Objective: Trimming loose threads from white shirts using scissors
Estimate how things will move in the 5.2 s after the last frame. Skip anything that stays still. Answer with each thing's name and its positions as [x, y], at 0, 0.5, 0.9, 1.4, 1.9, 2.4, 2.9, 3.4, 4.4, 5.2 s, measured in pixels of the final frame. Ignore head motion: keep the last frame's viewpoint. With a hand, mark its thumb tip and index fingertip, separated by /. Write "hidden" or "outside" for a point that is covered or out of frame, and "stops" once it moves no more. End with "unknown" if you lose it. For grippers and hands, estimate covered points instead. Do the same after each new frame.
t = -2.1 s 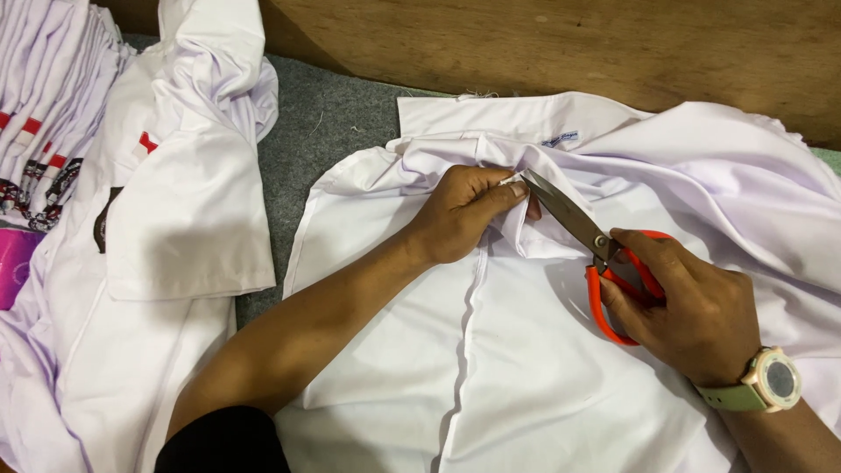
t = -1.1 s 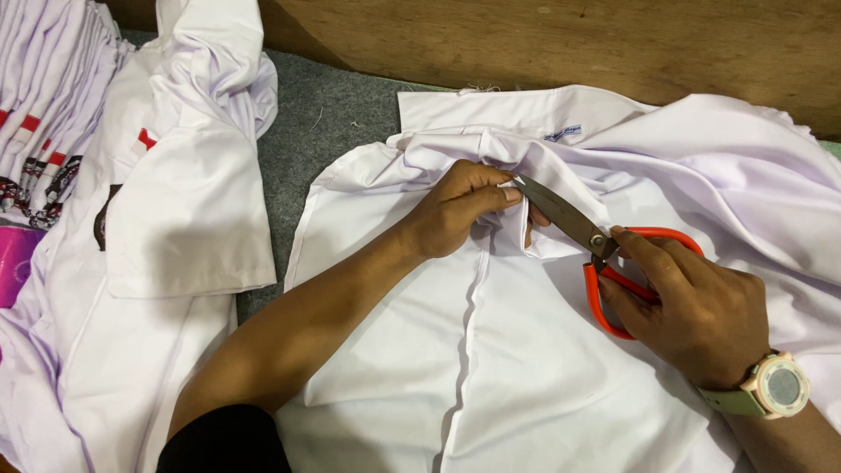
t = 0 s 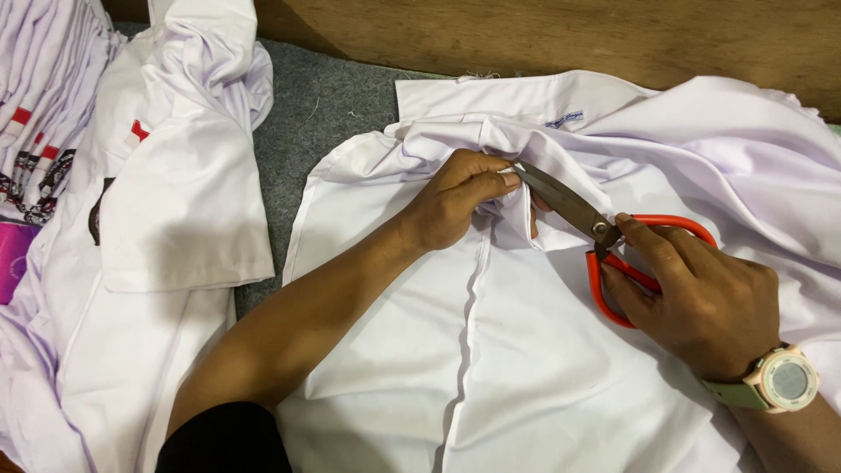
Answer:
red-handled scissors: [602, 233] [603, 231] [600, 230] [600, 231] [617, 229] [626, 233] [601, 242] [605, 236] stops
left hand: [520, 180]/[544, 213] [518, 178]/[535, 220] [519, 178]/[527, 220] [518, 181]/[527, 225] [520, 181]/[538, 212] [537, 182]/[547, 173] [515, 168]/[516, 167] [530, 173]/[518, 161] stops
right hand: [612, 260]/[628, 217] [611, 254]/[630, 216] [612, 255]/[626, 215] [611, 257]/[628, 217] [622, 261]/[638, 218] [622, 266]/[646, 222] [608, 274]/[623, 231] [613, 266]/[626, 228] [616, 265]/[636, 232] [617, 264]/[633, 226]

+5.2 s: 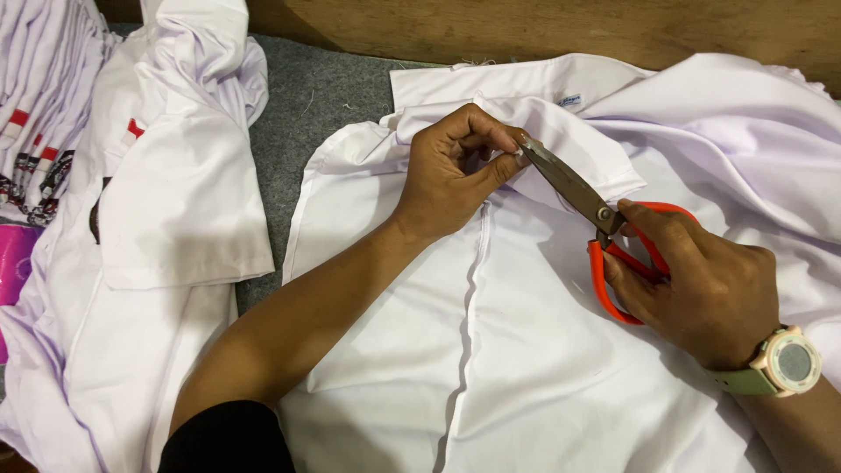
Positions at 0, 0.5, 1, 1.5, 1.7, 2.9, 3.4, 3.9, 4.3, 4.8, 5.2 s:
red-handled scissors: [606, 217] [606, 218] [603, 217] [604, 217] [603, 216] [818, 151] [806, 153] [803, 154] [797, 153] stops
left hand: [524, 161]/[509, 148] [523, 159]/[509, 148] [522, 156]/[509, 148] [521, 153]/[509, 150] [521, 155]/[509, 148] [515, 141]/[498, 135] [487, 105]/[504, 97] [463, 78]/[467, 47] [428, 69]/[422, 51] [490, 113]/[471, 85] [480, 102]/[491, 102]
right hand: [618, 249]/[633, 210] [616, 252]/[632, 213] [621, 251]/[632, 216] [620, 251]/[631, 212] [615, 250]/[630, 212] [821, 170]/[792, 140] [805, 168]/[788, 142] [800, 172]/[783, 146] [792, 173]/[770, 152] [791, 174]/[781, 147] [793, 173]/[777, 145]

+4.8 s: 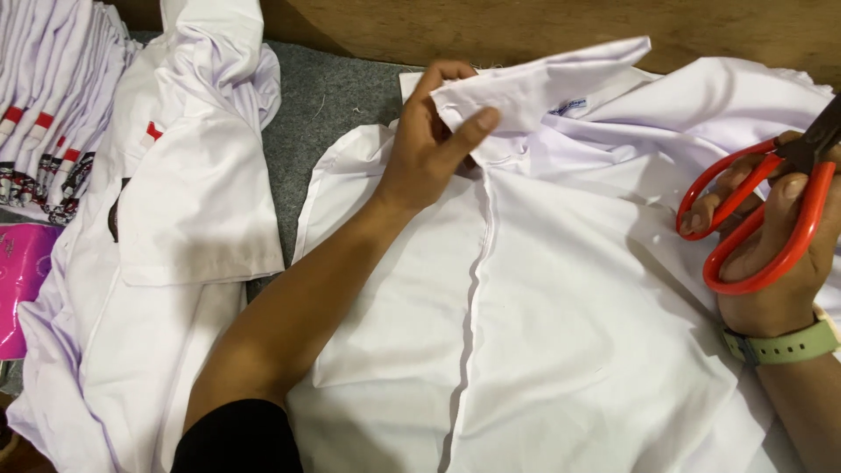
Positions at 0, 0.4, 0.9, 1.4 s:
left hand: [494, 113]/[476, 87] [485, 103]/[495, 104] [458, 81]/[477, 82] [451, 75]/[467, 116]

